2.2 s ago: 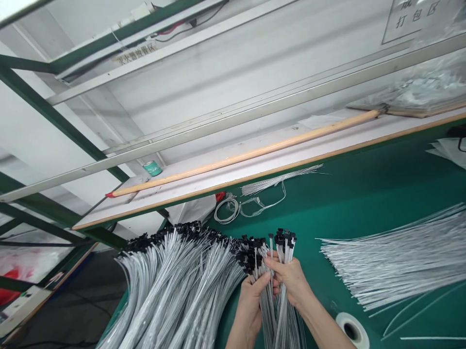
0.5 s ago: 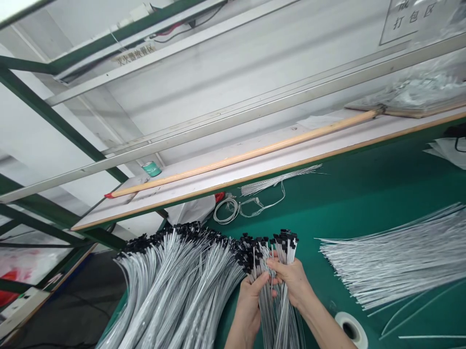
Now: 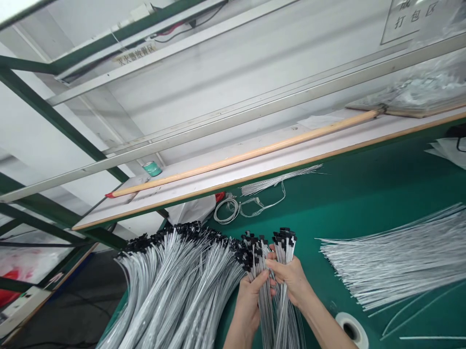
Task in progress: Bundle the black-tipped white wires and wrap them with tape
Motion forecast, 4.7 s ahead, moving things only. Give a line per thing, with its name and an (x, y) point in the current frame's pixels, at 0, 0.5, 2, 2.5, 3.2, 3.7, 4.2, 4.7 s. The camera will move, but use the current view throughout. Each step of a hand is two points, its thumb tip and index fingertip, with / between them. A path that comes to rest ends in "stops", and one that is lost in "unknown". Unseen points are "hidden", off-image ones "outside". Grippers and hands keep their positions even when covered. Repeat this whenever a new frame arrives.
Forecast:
right hand: (267, 258)/(271, 250) (266, 255)/(272, 261) (273, 254)/(277, 265) (264, 261)/(269, 253) (273, 255)/(277, 265) (265, 259)/(270, 252) (263, 261)/(267, 254) (267, 260)/(270, 257)

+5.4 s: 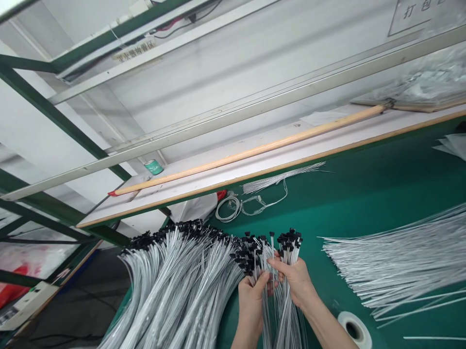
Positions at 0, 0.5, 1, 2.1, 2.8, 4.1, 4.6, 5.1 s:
left hand: (269, 268)/(269, 272) (268, 270)/(268, 283) (270, 268)/(271, 276) (272, 270)/(273, 275) (272, 270)/(274, 273) (264, 265)/(274, 274) (267, 269)/(268, 275) (268, 267)/(270, 271)
right hand: (270, 257)/(275, 256) (274, 255)/(278, 259) (273, 256)/(275, 259) (266, 261)/(273, 261) (267, 256)/(276, 267) (274, 255)/(276, 258) (265, 260)/(267, 252) (267, 258)/(271, 257)

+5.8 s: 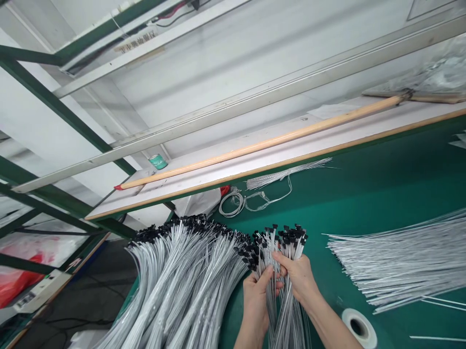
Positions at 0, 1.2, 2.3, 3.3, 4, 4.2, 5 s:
right hand: (273, 251)/(279, 261) (272, 248)/(275, 251) (276, 249)/(277, 247) (277, 251)/(277, 255) (270, 259)/(274, 255) (269, 256)/(274, 253) (278, 250)/(282, 257)

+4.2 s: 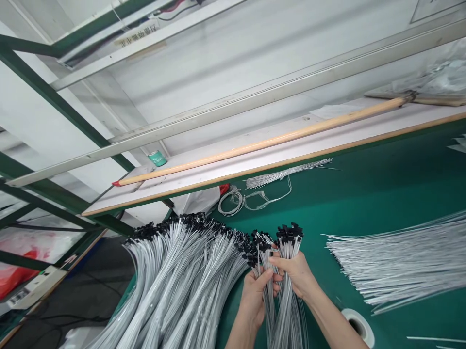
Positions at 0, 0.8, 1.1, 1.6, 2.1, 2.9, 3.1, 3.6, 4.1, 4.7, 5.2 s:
left hand: (275, 266)/(275, 270) (271, 263)/(269, 268) (275, 263)/(276, 272) (275, 263)/(275, 272) (275, 264)/(275, 271) (277, 267)/(275, 273) (274, 265)/(274, 273) (273, 264)/(272, 271) (272, 263)/(274, 273) (275, 264)/(278, 272) (276, 267)/(278, 280)
right hand: (269, 255)/(274, 252) (278, 250)/(281, 256) (267, 255)/(273, 254) (268, 253)/(277, 256) (270, 252)/(276, 252) (268, 254)/(273, 248) (270, 253)/(276, 252) (275, 252)/(283, 261) (271, 253)/(275, 251) (272, 251)/(278, 260) (267, 256)/(272, 257)

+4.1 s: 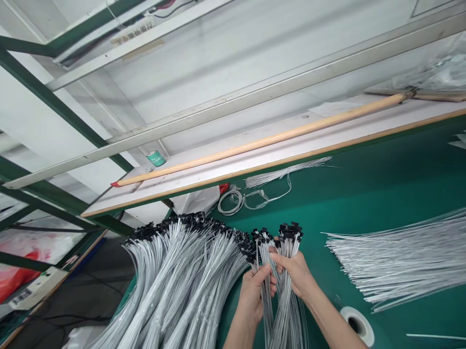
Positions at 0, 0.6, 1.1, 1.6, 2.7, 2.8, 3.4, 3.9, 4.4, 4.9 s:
left hand: (272, 262)/(274, 272) (275, 263)/(278, 271) (276, 266)/(278, 279) (276, 264)/(280, 277) (261, 257)/(273, 277) (264, 257)/(273, 280) (272, 261)/(272, 269) (277, 265)/(273, 274) (275, 264)/(277, 272) (258, 255)/(269, 271)
right hand: (271, 252)/(275, 250) (271, 250)/(278, 259) (267, 256)/(271, 256) (268, 253)/(277, 264) (267, 255)/(268, 249) (264, 255)/(264, 251) (273, 249)/(277, 255) (263, 259)/(267, 255) (267, 255)/(271, 250) (276, 251)/(277, 247)

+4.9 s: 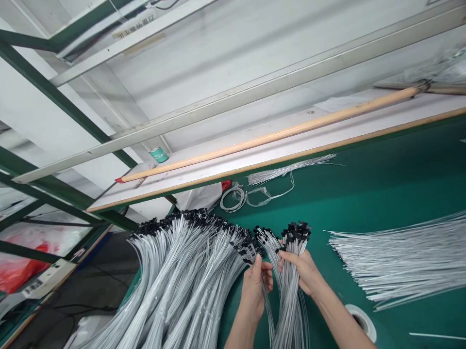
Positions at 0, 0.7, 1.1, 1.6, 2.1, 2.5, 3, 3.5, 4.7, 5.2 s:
bundle of black-tipped white wires: (289, 285) (288, 285) (291, 285) (288, 283) (288, 284) (293, 286) (288, 285) (288, 285) (272, 281) (252, 272)
left hand: (261, 251)/(271, 267) (275, 259)/(280, 276) (261, 258)/(262, 285) (270, 260)/(273, 272) (273, 259)/(276, 264) (270, 260)/(271, 265) (279, 264)/(278, 269) (275, 262)/(274, 266) (295, 292)/(289, 287) (266, 268)/(260, 278)
right hand: (278, 248)/(279, 244) (273, 251)/(276, 246) (280, 248)/(285, 255) (272, 255)/(276, 239) (273, 251)/(276, 243) (286, 251)/(288, 254) (271, 253)/(275, 242) (274, 250)/(282, 256) (257, 255)/(262, 250) (285, 246)/(283, 244)

